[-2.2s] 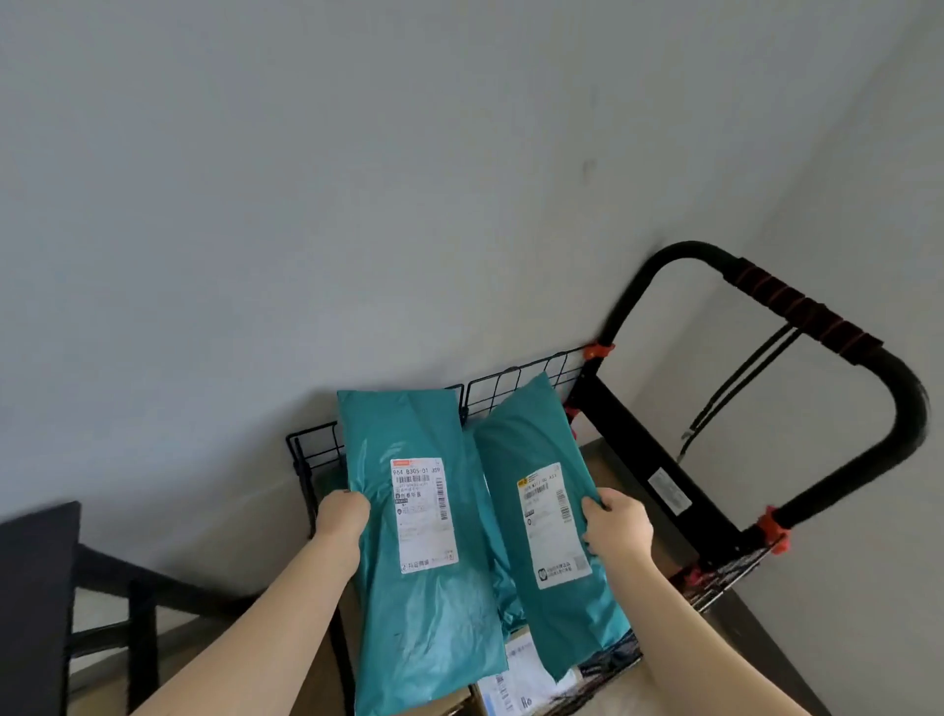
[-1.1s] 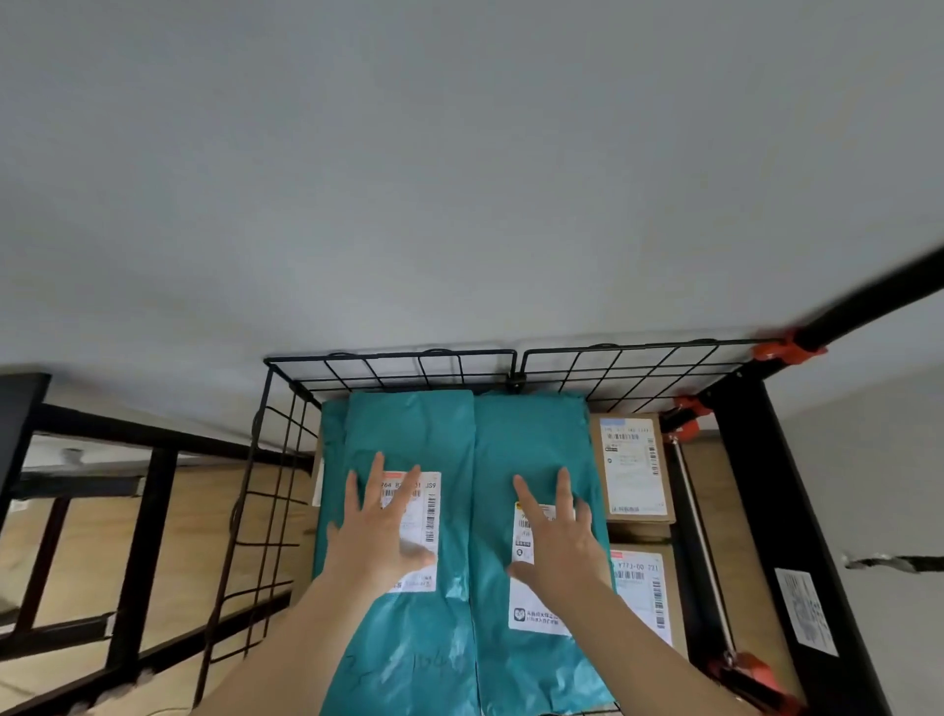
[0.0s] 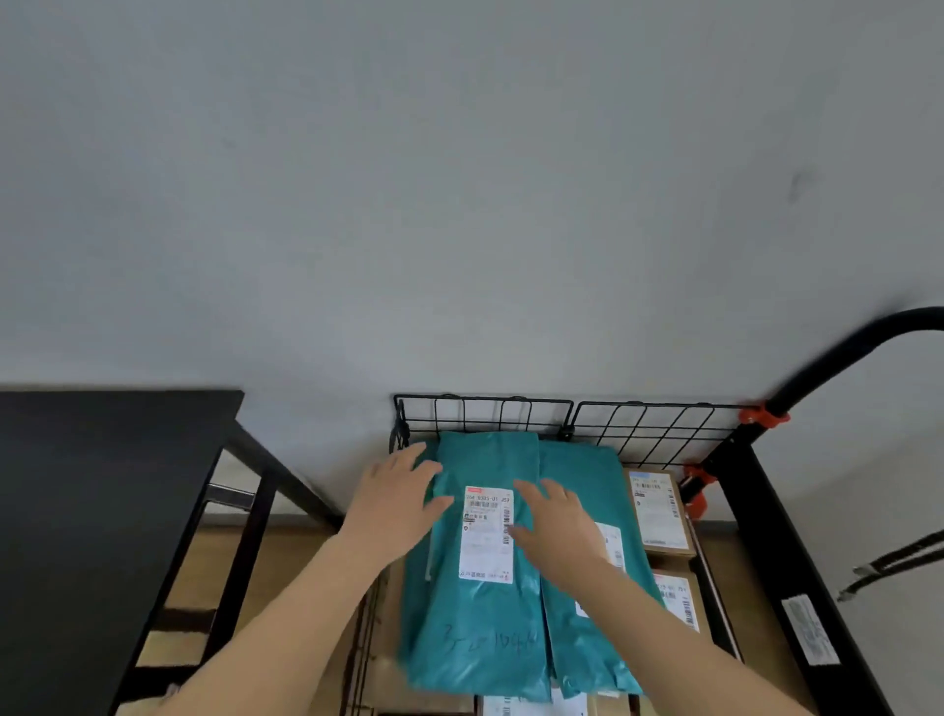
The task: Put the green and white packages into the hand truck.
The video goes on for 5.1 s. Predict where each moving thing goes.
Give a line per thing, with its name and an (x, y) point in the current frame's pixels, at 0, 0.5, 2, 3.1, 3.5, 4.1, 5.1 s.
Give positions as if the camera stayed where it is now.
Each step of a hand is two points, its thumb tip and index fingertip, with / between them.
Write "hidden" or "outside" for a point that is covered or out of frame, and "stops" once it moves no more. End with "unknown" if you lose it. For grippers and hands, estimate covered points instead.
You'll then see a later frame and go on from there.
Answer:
left hand: (452, 487)/(443, 454) outside/(32, 597) outside outside outside outside outside
right hand: (513, 517)/(516, 471) (123, 636)/(140, 566) outside outside outside outside outside

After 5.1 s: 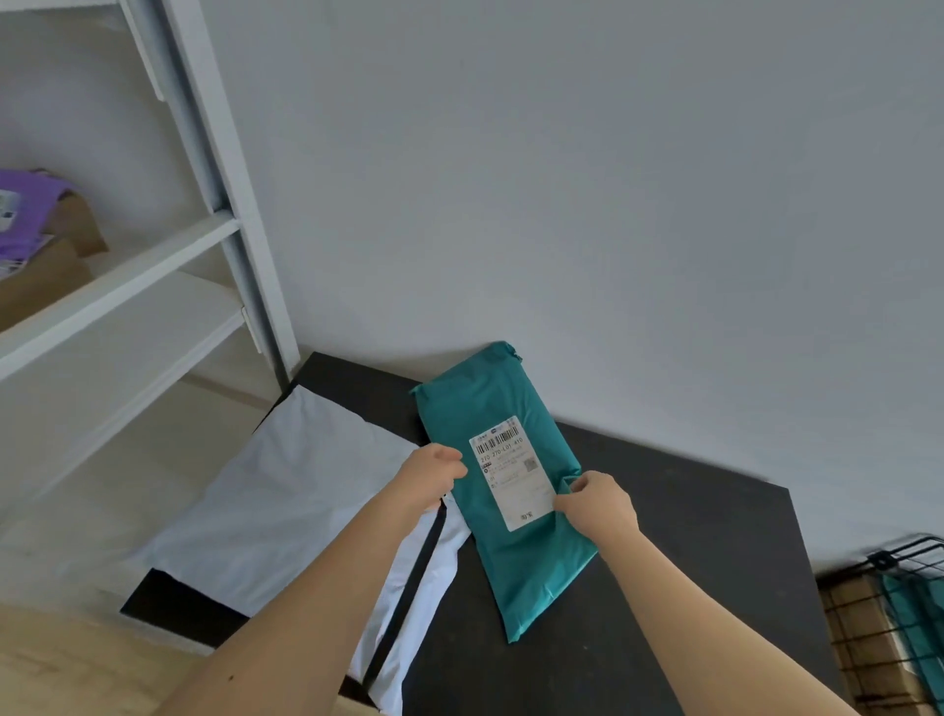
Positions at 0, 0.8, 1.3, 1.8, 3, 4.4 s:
green mailer bag with white label: (510, 480) (845, 648) outside outside outside outside
left hand: (458, 471)/(464, 464) (678, 507)/(658, 553) outside outside outside outside
right hand: (560, 503)/(566, 497) (890, 627)/(917, 601) outside outside outside outside

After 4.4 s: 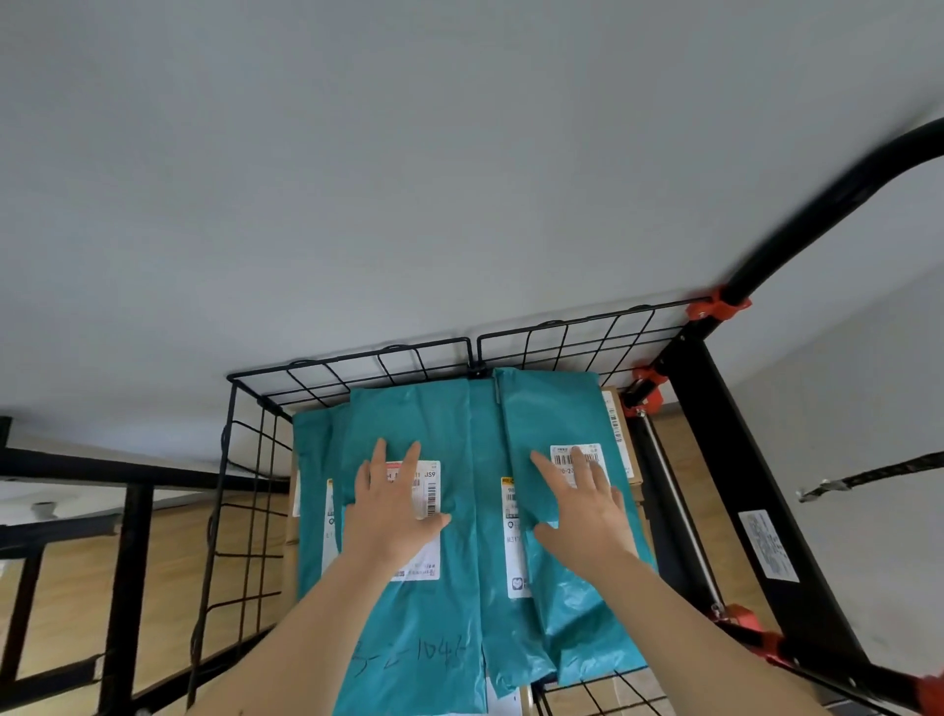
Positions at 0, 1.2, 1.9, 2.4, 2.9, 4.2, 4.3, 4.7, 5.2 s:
green mailer bag with white label: (578, 520) (606, 639) stops
left hand: (447, 508)/(412, 434) outside outside outside outside outside outside outside outside
right hand: (536, 516)/(536, 442) outside outside outside outside outside outside outside outside

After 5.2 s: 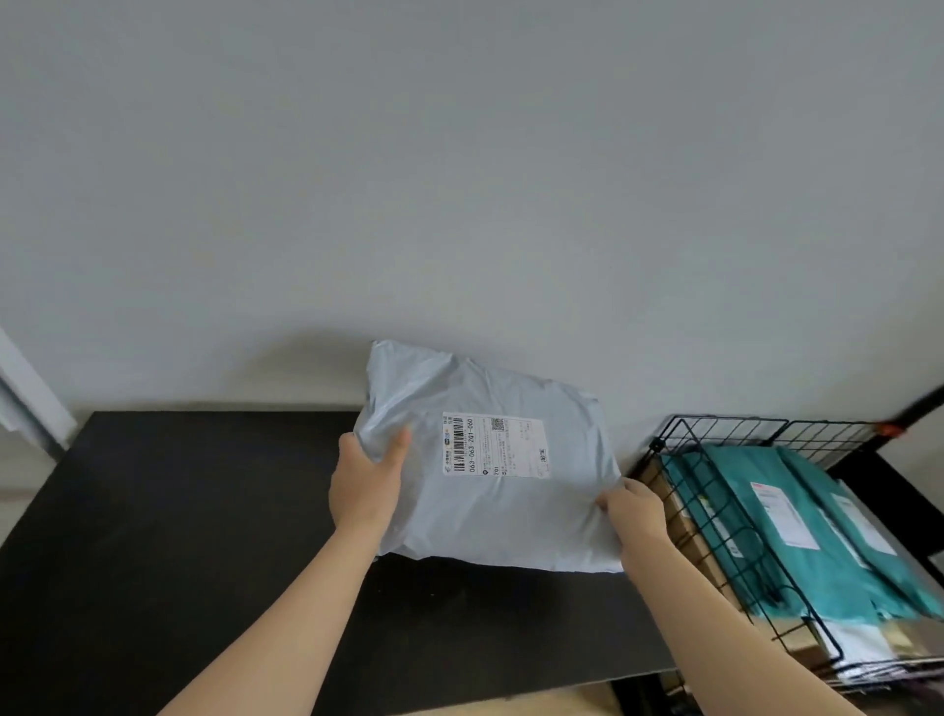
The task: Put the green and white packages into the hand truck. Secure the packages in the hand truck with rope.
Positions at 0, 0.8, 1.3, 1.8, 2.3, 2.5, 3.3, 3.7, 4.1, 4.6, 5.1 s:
white mailer bag: (490, 458) (855, 552) (881, 533) (842, 521) (812, 530) stops
left hand: (404, 423)/(376, 439) (789, 523)/(812, 554) (818, 506)/(796, 463) (800, 503)/(769, 456) (817, 503)/(803, 466) (849, 524)/(816, 470) (833, 534)/(796, 472) (851, 520)/(799, 467) outside/(927, 429) outside outside
right hand: (607, 505)/(597, 487) outside outside outside (889, 494)/(882, 460) (869, 507)/(845, 472) (826, 511)/(805, 497) (854, 509)/(833, 479) outside outside outside

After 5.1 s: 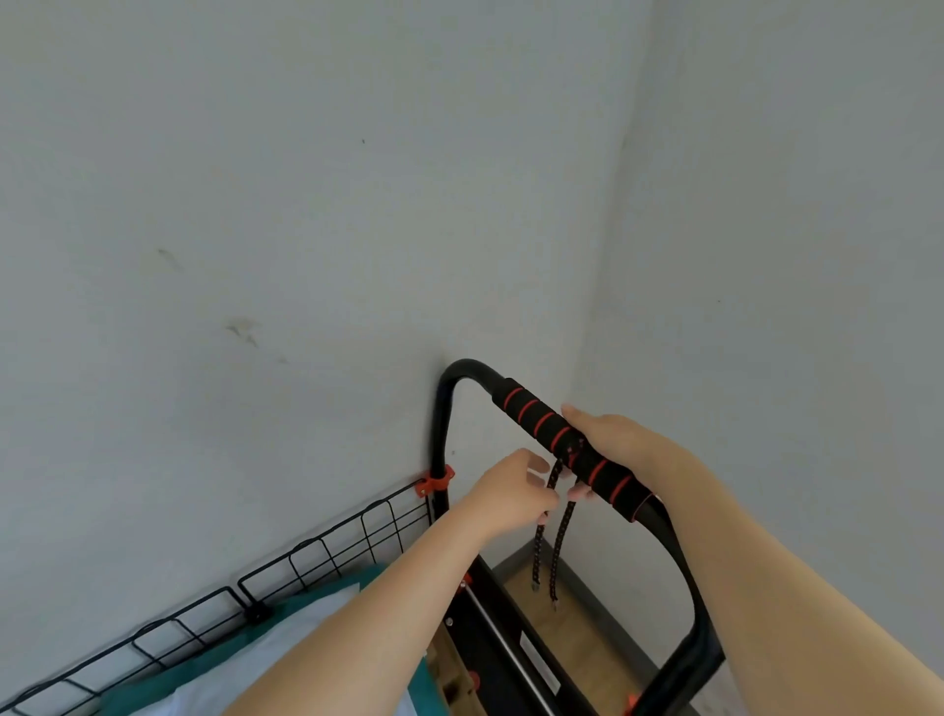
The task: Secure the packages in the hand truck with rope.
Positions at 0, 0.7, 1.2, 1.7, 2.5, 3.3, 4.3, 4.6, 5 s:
black and red bungee rope: (565, 469) (503, 302) (221, 190) (193, 453) (188, 587) (207, 622) (318, 601) (309, 598) (325, 597)
left hand: (555, 496)/(549, 464) (488, 398)/(485, 412) (265, 481)/(279, 496) (136, 594)/(148, 575) (116, 661)/(156, 670) (159, 648)/(153, 622) (218, 684)/(219, 650) (230, 694)/(216, 659) (229, 677)/(211, 644)
right hand: (558, 408)/(558, 459) (562, 269)/(509, 210) (258, 160)/(232, 148) (235, 448)/(237, 491) (191, 598)/(119, 565) (198, 615)/(197, 618) (231, 613)/(226, 623) (226, 610)/(230, 623) (247, 629)/(237, 630)

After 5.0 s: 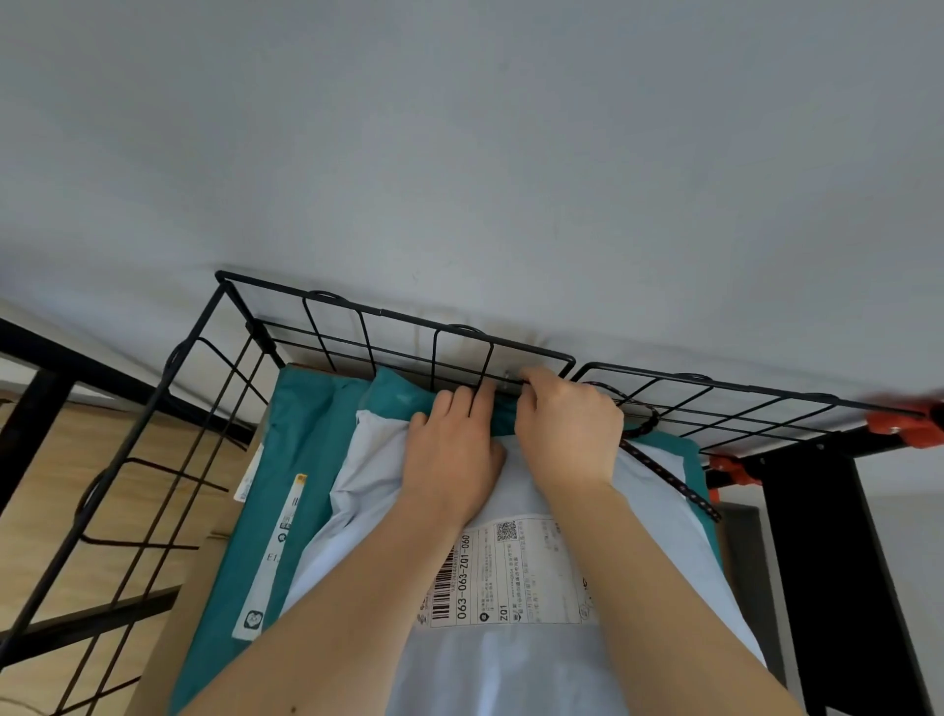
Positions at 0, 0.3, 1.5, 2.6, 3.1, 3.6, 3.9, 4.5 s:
black and red bungee rope: (646, 450) (639, 461) (552, 394) (596, 530) (611, 560) (580, 537) (568, 535) (558, 522)
left hand: (489, 438)/(484, 384) (494, 421)/(485, 368) (510, 410)/(504, 420) outside outside outside outside outside
right hand: (542, 408)/(531, 401) (523, 384)/(521, 382) (582, 419)/(559, 361) (747, 664)/outside outside outside outside outside

